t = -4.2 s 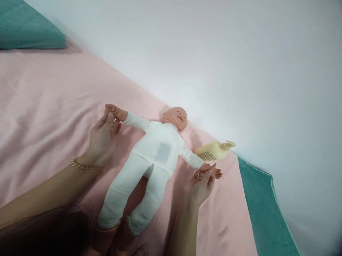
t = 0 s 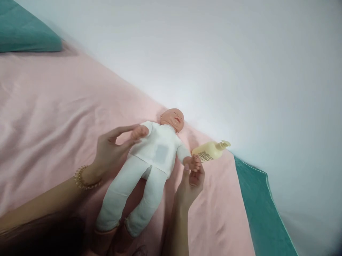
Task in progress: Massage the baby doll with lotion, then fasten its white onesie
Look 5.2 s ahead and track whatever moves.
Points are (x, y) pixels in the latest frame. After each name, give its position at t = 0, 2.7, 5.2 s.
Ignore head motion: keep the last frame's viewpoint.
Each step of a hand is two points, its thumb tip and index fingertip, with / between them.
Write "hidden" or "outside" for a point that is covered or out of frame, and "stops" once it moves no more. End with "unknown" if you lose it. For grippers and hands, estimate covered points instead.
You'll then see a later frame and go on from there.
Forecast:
left hand: (139, 136)/(137, 127) (157, 108)/(153, 115) (158, 108)/(156, 110)
right hand: (187, 164)/(192, 155) (181, 120)/(185, 118) (191, 128)/(184, 130)

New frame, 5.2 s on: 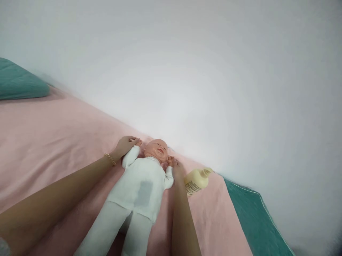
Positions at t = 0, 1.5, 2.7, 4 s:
right hand: (175, 156)/(169, 159) (163, 223)/(168, 207) (173, 158)/(169, 156) (154, 227)/(168, 212)

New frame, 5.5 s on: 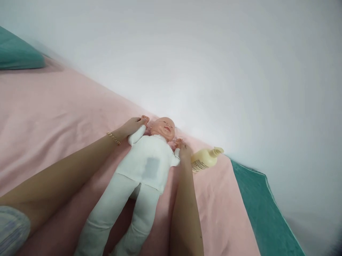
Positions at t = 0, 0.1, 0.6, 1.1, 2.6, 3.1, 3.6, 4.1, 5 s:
left hand: (148, 119)/(147, 126) (148, 118)/(147, 124) (140, 122)/(134, 109) (113, 161)/(109, 140) (95, 127)/(98, 127) (92, 124)/(98, 123) (95, 127)/(98, 124) (92, 125)/(98, 121) (96, 125)/(101, 124)
right hand: (184, 137)/(184, 137) (183, 138)/(182, 137) (180, 142)/(183, 140) (168, 190)/(182, 175) (199, 175)/(191, 170) (183, 158)/(184, 155) (202, 173)/(196, 175) (201, 173)/(198, 171) (202, 174)/(197, 175)

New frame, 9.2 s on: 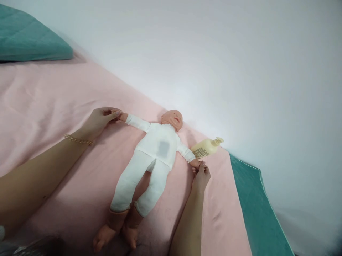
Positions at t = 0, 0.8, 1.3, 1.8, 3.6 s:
right hand: (203, 159)/(198, 164) (201, 159)/(198, 158) (201, 160)/(197, 159) (203, 162)/(200, 162) (194, 160)/(202, 156)

